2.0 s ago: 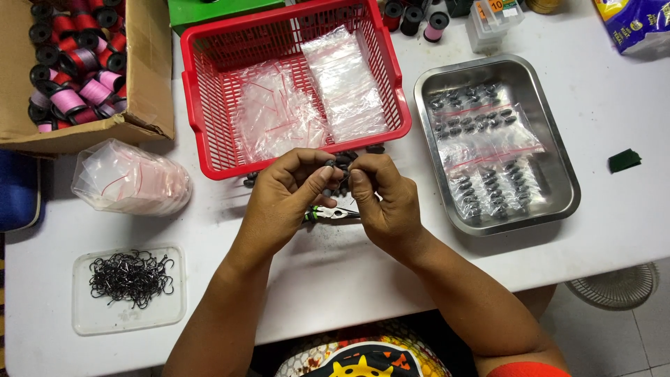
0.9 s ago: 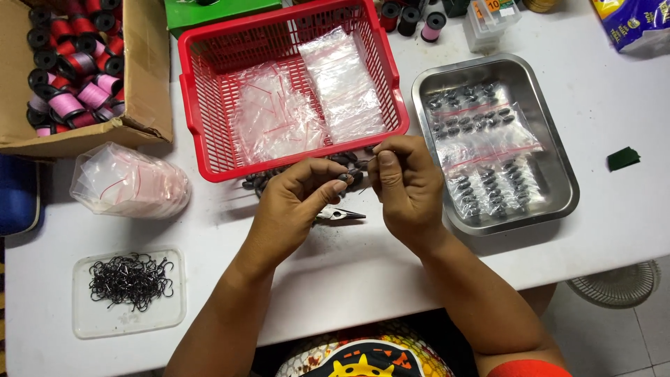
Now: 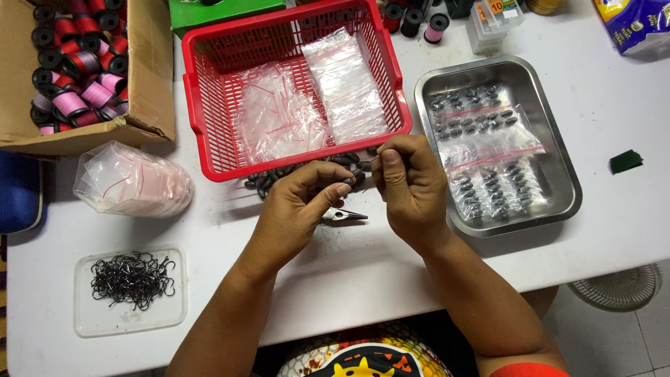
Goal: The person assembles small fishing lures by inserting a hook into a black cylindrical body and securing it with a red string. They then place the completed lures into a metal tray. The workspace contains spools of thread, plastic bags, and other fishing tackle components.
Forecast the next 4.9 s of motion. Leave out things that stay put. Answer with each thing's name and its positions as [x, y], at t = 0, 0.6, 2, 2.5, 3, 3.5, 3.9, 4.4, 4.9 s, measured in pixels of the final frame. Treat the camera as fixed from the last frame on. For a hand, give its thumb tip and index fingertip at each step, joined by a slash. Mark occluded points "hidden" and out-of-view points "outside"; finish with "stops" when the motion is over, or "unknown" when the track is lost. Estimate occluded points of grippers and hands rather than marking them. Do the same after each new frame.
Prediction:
thin metal wire needle: [370, 187] [370, 189] [373, 187] [371, 192] [369, 197] [371, 200] [373, 203] [373, 197] [369, 193]
left hand: [347, 183]/[352, 172] [345, 184]/[350, 174] [347, 184]/[358, 176] [342, 182]/[353, 176] [352, 187]/[357, 177] [345, 180]/[355, 174] [348, 186]/[362, 183] [349, 188]/[360, 181] [352, 187]/[350, 175]
right hand: [389, 151]/[376, 155] [380, 155]/[369, 163] [397, 146]/[382, 151] [352, 167]/[344, 175] [370, 156]/[360, 169] [352, 168]/[344, 180] [362, 163]/[350, 171] [373, 153]/[360, 166] [372, 152]/[362, 165]

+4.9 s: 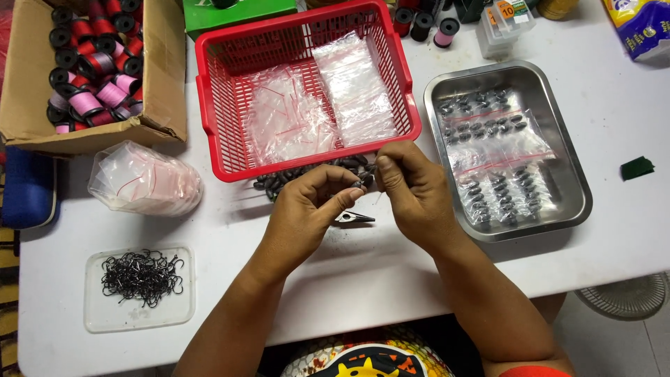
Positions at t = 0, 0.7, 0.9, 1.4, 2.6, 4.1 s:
small black oval lure body: [358, 185] [357, 183] [358, 185] [357, 185] [358, 186] [302, 154]
thin metal wire needle: [379, 196] [375, 202] [375, 204] [430, 167] hidden hidden
left hand: [362, 190]/[361, 178] [356, 187]/[359, 179] [356, 187]/[360, 181] [357, 187]/[363, 180] [358, 185]/[363, 177] [299, 156]/[308, 142]
right hand: [383, 155]/[373, 168] [372, 164]/[362, 172] [366, 170]/[356, 175] [472, 122]/[453, 133] [362, 178]/[356, 180] [393, 147]/[388, 150]

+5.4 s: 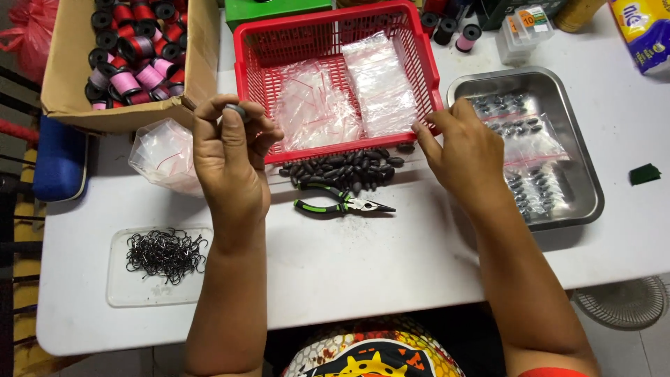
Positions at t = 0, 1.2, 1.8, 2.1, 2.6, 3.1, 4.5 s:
small black oval lure body: [238, 111] [228, 116] [311, 141] [328, 147] hidden hidden [319, 148]
small clear zip bag: hidden [300, 98] [349, 121] [350, 136] [380, 146] [365, 151] hidden
left hand: [227, 114]/[234, 102] [228, 122]/[233, 110] [312, 144]/[319, 136] [330, 150]/[334, 142] [393, 196]/[394, 183] [363, 172]/[367, 160] [311, 146]/[320, 140]
right hand: [417, 126]/[430, 126] [300, 89]/[301, 92] [348, 133]/[332, 100] [363, 139]/[361, 128] [398, 117]/[399, 156] [446, 105]/[418, 134] [416, 126]/[396, 113]

